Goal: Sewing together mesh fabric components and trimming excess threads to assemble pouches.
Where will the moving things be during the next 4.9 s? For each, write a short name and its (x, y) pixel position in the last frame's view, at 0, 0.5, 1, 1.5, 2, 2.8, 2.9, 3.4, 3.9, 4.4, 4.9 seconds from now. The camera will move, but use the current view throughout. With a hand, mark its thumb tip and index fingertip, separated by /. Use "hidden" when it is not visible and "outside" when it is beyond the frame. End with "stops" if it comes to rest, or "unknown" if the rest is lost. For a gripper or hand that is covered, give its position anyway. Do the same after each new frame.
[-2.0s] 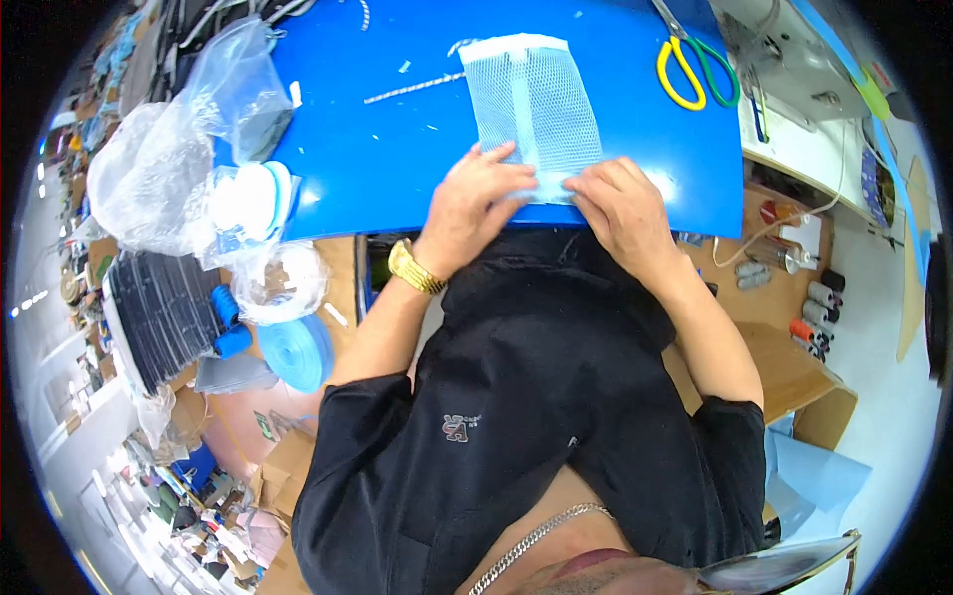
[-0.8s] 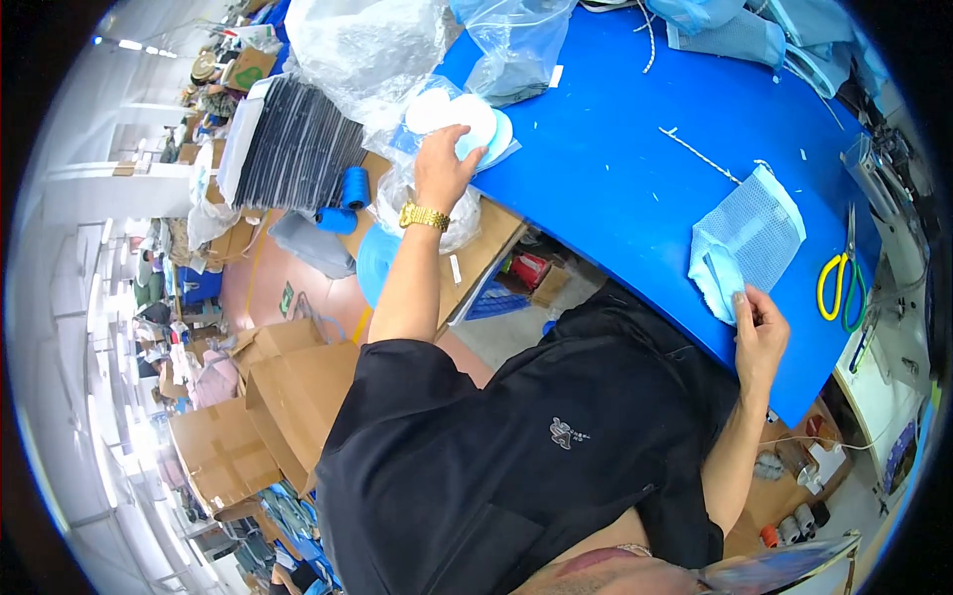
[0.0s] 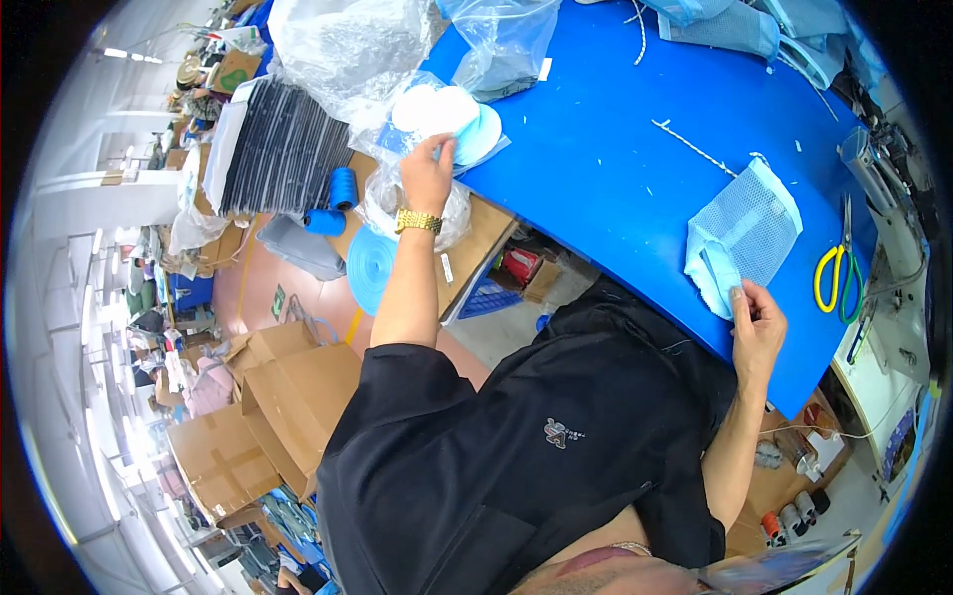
light blue round fabric piece: (453, 116) (548, 156) (608, 213) (703, 304) (708, 295) (696, 298) (696, 298) (696, 305) stops
left hand: (455, 143)/(448, 141) (530, 139)/(538, 131) (606, 191)/(612, 174) (701, 292)/(703, 281) (723, 282)/(721, 274) (720, 276)/(711, 269) (720, 277)/(711, 269) (717, 277)/(703, 267) (714, 276)/(711, 256) (713, 272)/(713, 257) (719, 263)/(716, 252)
right hand: (736, 290)/(739, 281) (736, 293)/(738, 285) (736, 291)/(740, 283) (738, 295)/(736, 284) (736, 310)/(742, 307) (724, 302)/(733, 301) (723, 301)/(733, 302) (725, 300)/(734, 307) (726, 296)/(735, 303) (730, 296)/(730, 294) (733, 295)/(732, 294)

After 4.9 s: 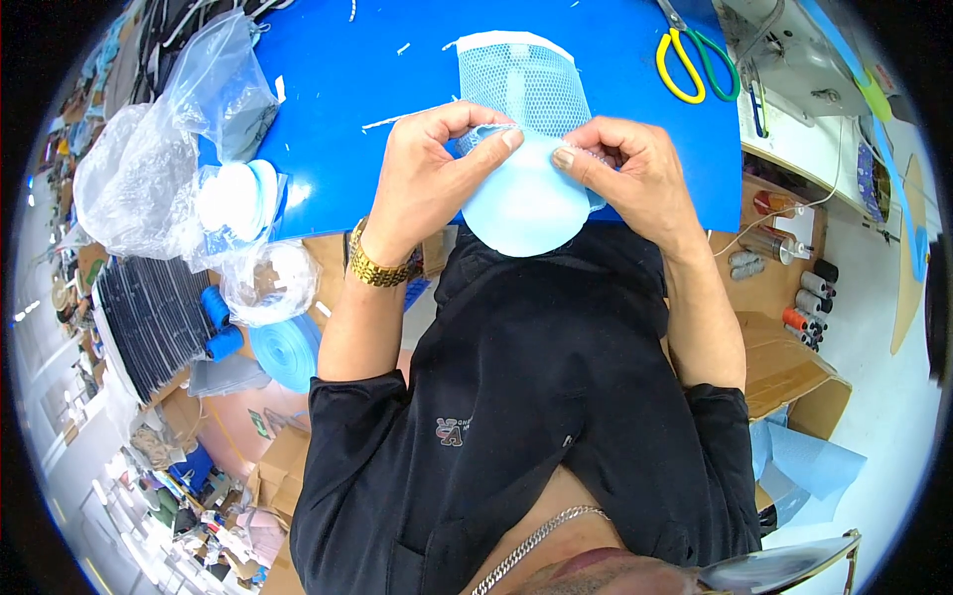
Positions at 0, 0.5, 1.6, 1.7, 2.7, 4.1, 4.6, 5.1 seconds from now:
light blue mesh pouch with drawstring: (523, 86) (540, 76) outside outside outside outside outside outside
light blue round fabric piece: (526, 199) (520, 189) outside outside outside outside outside outside
left hand: (515, 139)/(509, 130) (519, 120)/(519, 115) outside outside outside (260, 281)/(261, 281) (291, 282)/(292, 280) (273, 289)/(270, 285)
right hand: (558, 158)/(561, 156) (563, 159)/(573, 160) outside outside outside outside outside outside

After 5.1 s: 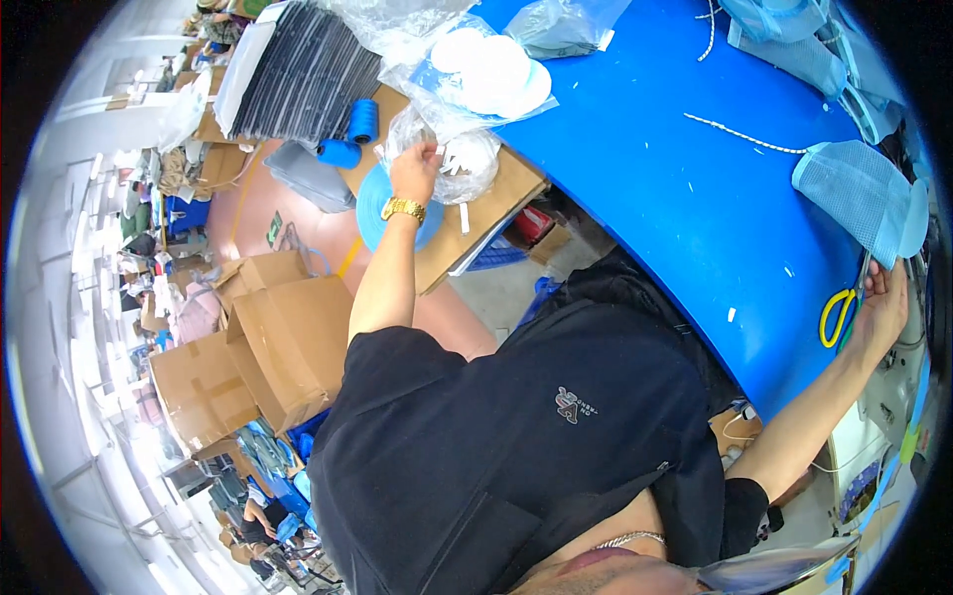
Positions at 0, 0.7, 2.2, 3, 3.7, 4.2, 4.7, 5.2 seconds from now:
light blue mesh pouch with drawstring: (856, 196) (869, 221) (847, 207) stops
light blue round fabric piece: (913, 220) hidden (871, 207) (871, 206) (873, 211) (877, 210) (881, 213) (884, 184)
small white label: (439, 150) (760, 271) (892, 225) (889, 220) (890, 221) (893, 221) (892, 213) (893, 195)
left hand: (438, 157)/(437, 151) (757, 270)/(761, 252) (892, 207)/(885, 199) (894, 212)/(882, 206) (893, 214)/(882, 209) (896, 215)/(886, 211) (897, 212)/(887, 209) (861, 150)/(853, 141)
right hand: (894, 268)/(889, 256) (771, 279)/(773, 276) (881, 225)/(869, 237) (883, 228)/(870, 232) (885, 228)/(870, 230) (891, 228)/(872, 227) (896, 229)/(878, 235) (892, 235)/(877, 238)

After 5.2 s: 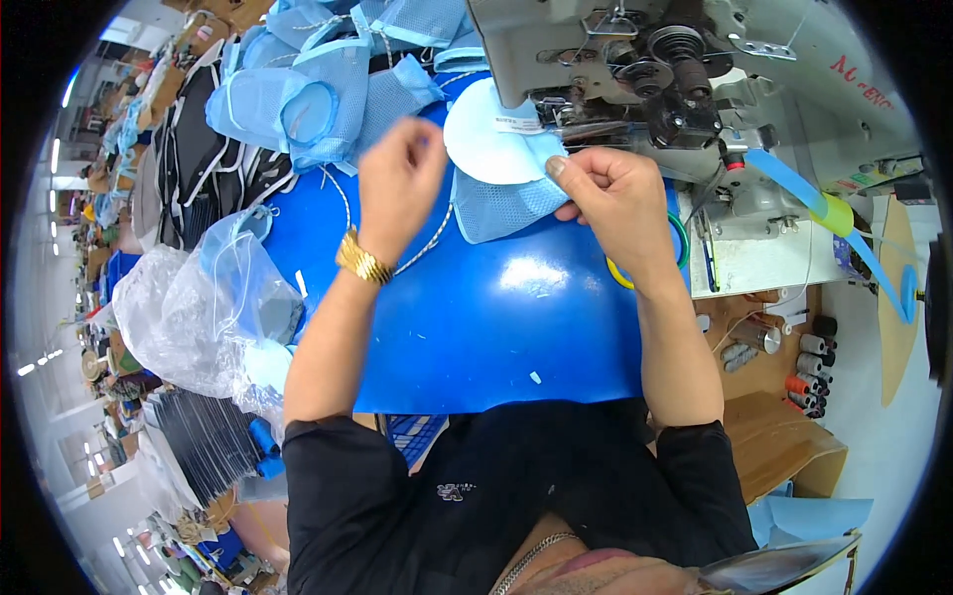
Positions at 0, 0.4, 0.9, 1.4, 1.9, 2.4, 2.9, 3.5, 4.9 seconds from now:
light blue mesh pouch with drawstring: (503, 208) (534, 203) (466, 191) (542, 224) (529, 212) (520, 214) (530, 209) (538, 196) (543, 190)
light blue round fabric piece: (496, 137) (499, 127) (514, 152) (510, 123) (541, 148) (543, 152) (545, 148) (520, 120) (498, 113)
left hand: (457, 142)/(448, 144) (504, 203)/(537, 174) (557, 274)/(561, 259) (513, 201)/(546, 160) (505, 177)/(542, 152) (508, 169)/(541, 148) (524, 164)/(548, 142) (517, 170)/(545, 148) (525, 173)/(552, 145)
right hand: (554, 162)/(555, 180) (555, 168)/(553, 177) (552, 220)/(564, 217) (550, 232)/(563, 222) (541, 207)/(554, 212) (540, 204)/(545, 207) (546, 187)/(549, 188) (556, 185)/(574, 192) (552, 180)/(569, 193)

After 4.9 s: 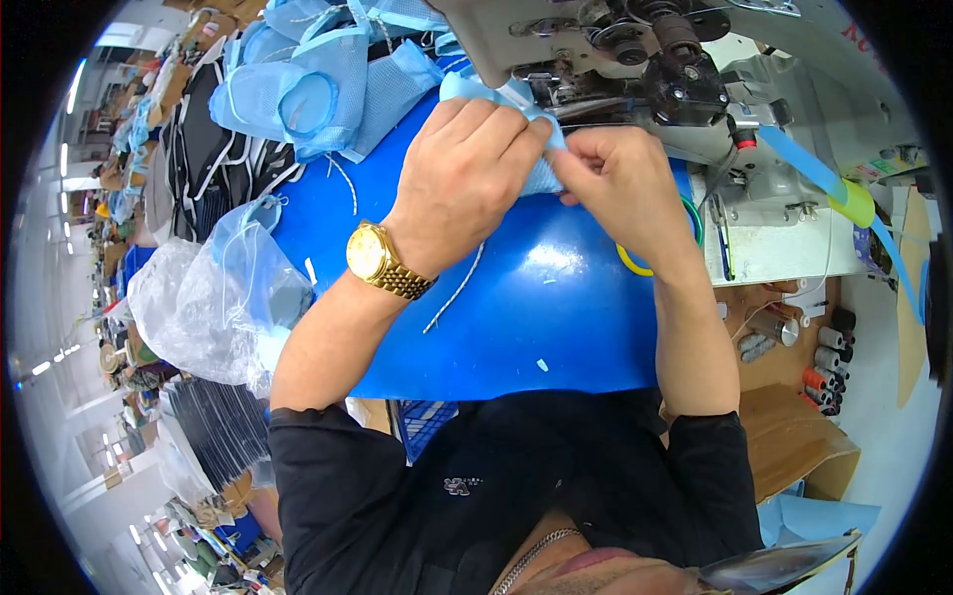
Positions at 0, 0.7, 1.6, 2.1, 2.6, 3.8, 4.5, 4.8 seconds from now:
light blue mesh pouch with drawstring: (542, 173) (537, 159) (518, 176) (522, 181) (522, 178) (534, 160) (525, 189) (516, 192)
light blue round fabric piece: (491, 94) (507, 95) (517, 108) (521, 111) (518, 104) (506, 94) (522, 112) (520, 114)
left hand: (521, 155)/(548, 125) (515, 155)/(539, 127) (492, 155)/(533, 135) (495, 157)/(527, 137) (498, 144)/(536, 130) (511, 146)/(534, 123) (512, 160)/(527, 147) (509, 158)/(522, 143)
right hand: (552, 162)/(571, 175) (559, 157)/(574, 167) (529, 214)/(536, 196) (550, 167)/(560, 167) (550, 154)/(543, 152) (553, 157)/(555, 165) (544, 175)/(549, 176) (549, 172)/(562, 184)

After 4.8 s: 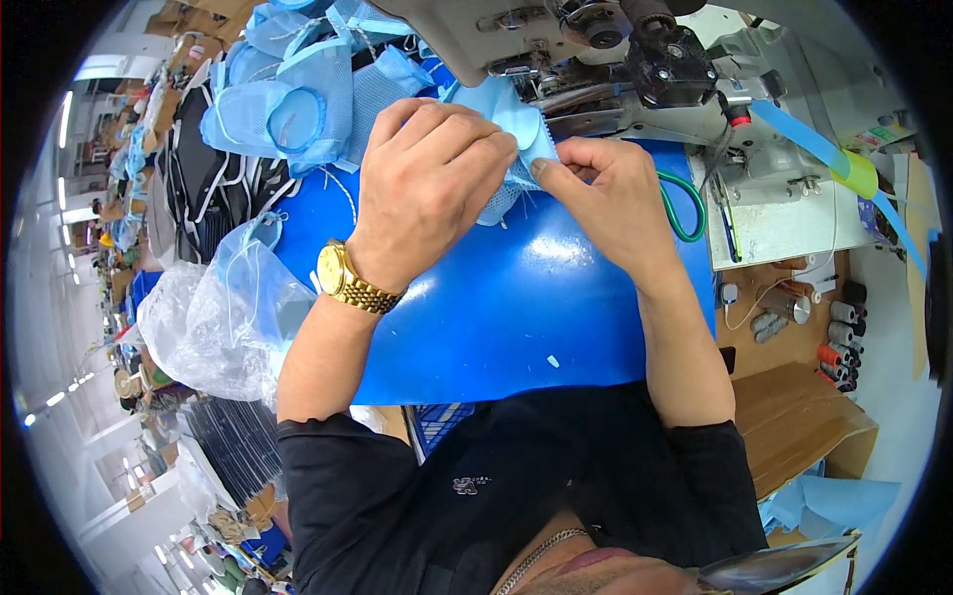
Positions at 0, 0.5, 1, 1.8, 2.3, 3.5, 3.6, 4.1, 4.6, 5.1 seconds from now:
light blue mesh pouch with drawstring: (509, 190) (525, 170) (534, 152) (529, 161) (531, 149) (514, 206) (517, 205) stops
light blue round fabric piece: (506, 110) (496, 97) (497, 98) (476, 87) (468, 86) (474, 111) (475, 107) (472, 109) (477, 110) (483, 104)
left hand: (499, 156)/(510, 140) (512, 145)/(522, 132) (515, 152)/(525, 138) (524, 135)/(529, 120) (525, 133)/(527, 119) (500, 183)/(511, 169) (503, 179)/(512, 168) (506, 175)/(515, 163) (517, 176)/(524, 158) (505, 169)/(514, 147)
right hand: (542, 166)/(556, 177) (543, 147)/(542, 149) (547, 150)/(556, 161) (544, 135)/(540, 142) (546, 135)/(545, 144) (543, 129)/(538, 142) (543, 132)/(538, 145) (541, 129)/(530, 141) (639, 142)/(626, 137) (620, 158)/(613, 144)

